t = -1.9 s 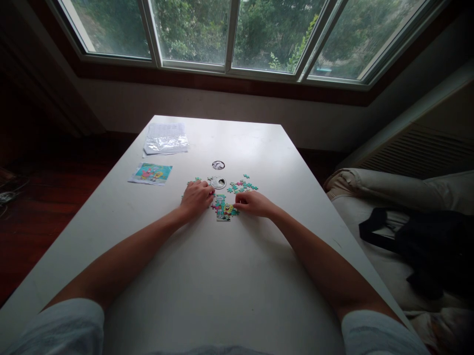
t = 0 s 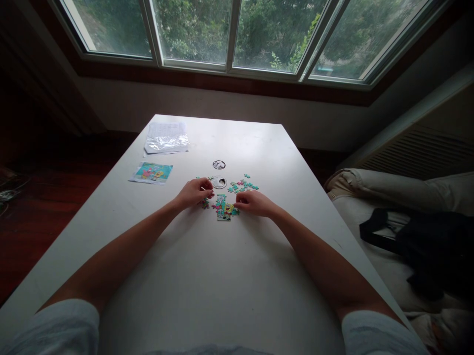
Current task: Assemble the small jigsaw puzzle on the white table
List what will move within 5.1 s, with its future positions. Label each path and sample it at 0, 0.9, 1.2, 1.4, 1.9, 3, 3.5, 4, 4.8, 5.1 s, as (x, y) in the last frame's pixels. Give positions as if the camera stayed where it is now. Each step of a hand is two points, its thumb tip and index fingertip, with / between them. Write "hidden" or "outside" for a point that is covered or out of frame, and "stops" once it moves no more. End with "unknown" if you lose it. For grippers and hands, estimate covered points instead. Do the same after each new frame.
left hand: (214, 192)/(213, 191) (213, 202)/(213, 202) (213, 203)/(213, 203) (213, 204)/(213, 204) (213, 204)/(213, 205) (200, 202)/(201, 199) (198, 193)/(200, 194) (198, 199)/(198, 196) (200, 185)/(201, 185) (204, 201)/(209, 201)
right hand: (235, 205)/(241, 207) (235, 205)/(241, 206) (235, 205)/(241, 206) (234, 203)/(239, 206) (224, 207)/(224, 204) stops

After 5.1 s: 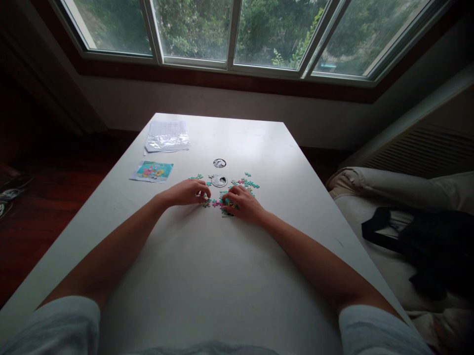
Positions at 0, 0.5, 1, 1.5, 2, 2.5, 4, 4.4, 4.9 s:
teal puzzle piece: hidden hidden (207, 190) (210, 191) (212, 192) (212, 191) (217, 193) stops
left hand: (204, 199)/(209, 199) (208, 200)/(211, 200) (211, 192)/(206, 194) (208, 194)/(214, 192) (209, 195)/(215, 194) (209, 197)/(214, 195) (218, 193)/(219, 193) (217, 196)/(218, 197) (211, 187)/(212, 188)

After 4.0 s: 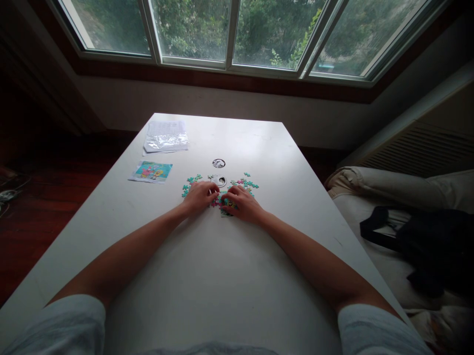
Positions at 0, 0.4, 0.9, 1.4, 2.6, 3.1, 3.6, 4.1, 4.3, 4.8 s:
pink and teal puzzle piece: hidden hidden hidden (202, 198) (208, 198) (208, 197) (213, 199) stops
left hand: (218, 193)/(219, 194) (216, 196)/(218, 197) (211, 187)/(211, 189) (200, 202)/(203, 202) (207, 201)/(209, 201) (207, 201)/(208, 199) (214, 203)/(213, 201) (218, 206)/(214, 203) (218, 205)/(217, 204) (217, 205)/(212, 204)

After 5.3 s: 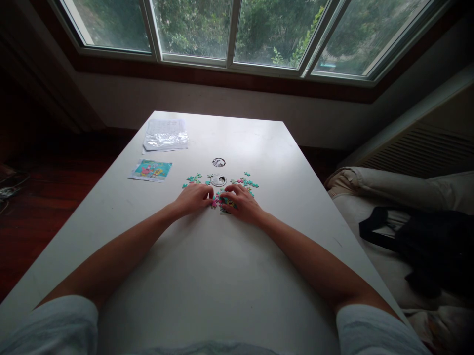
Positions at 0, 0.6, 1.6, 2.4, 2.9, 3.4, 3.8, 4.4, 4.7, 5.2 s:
pink puzzle piece: (241, 179) (241, 179) (241, 179) (241, 179) (241, 179) (241, 179) (242, 180) (241, 181) (243, 182) (227, 190)
left hand: (212, 200)/(211, 200) (215, 201)/(210, 201) (205, 207)/(206, 206) (187, 179)/(188, 180) (191, 183)/(192, 183) (204, 190)/(206, 191) (216, 201)/(220, 202) (216, 204)/(221, 202) (215, 202)/(220, 201) (212, 199)/(216, 199)
right hand: (223, 206)/(220, 197) (223, 206)/(219, 197) (222, 206)/(219, 198) (230, 196)/(225, 194) (256, 176)/(251, 175) (247, 182)/(244, 180) (244, 182)/(242, 181) (242, 182)/(242, 182) (243, 182)/(243, 182) (229, 193)/(226, 193)

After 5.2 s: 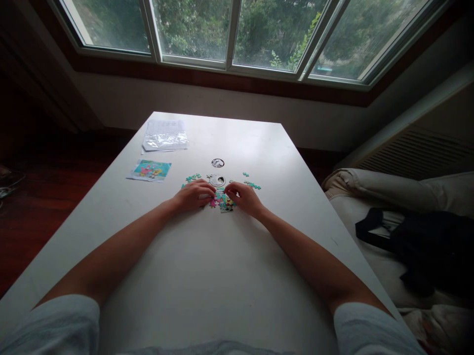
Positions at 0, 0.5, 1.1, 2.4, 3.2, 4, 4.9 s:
pink puzzle piece: (227, 190) (219, 201) (212, 204) stops
right hand: (229, 193)/(226, 194) (224, 203)/(219, 204) (216, 210)/(211, 207) (222, 203)/(219, 206) (220, 207)/(217, 207) (220, 211)/(214, 209) (247, 186)/(246, 186)

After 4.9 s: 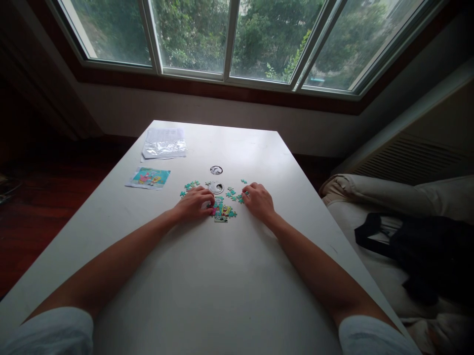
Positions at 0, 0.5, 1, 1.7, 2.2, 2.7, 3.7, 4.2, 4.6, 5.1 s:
teal puzzle piece: (244, 195) (248, 196) (246, 195) (246, 196) (246, 196) (249, 205) stops
colorful puzzle piece: hidden hidden hidden hidden hidden (242, 192) (223, 205) (219, 211) (215, 213) (214, 213)
right hand: (244, 193)/(244, 194) (248, 197)/(250, 197) (247, 197)/(249, 197) (247, 198)/(246, 197) (248, 199)/(245, 197) (242, 194)/(241, 191) (227, 211)/(222, 210) (220, 216)/(218, 214) (217, 219)/(214, 216) (216, 220)/(213, 216)

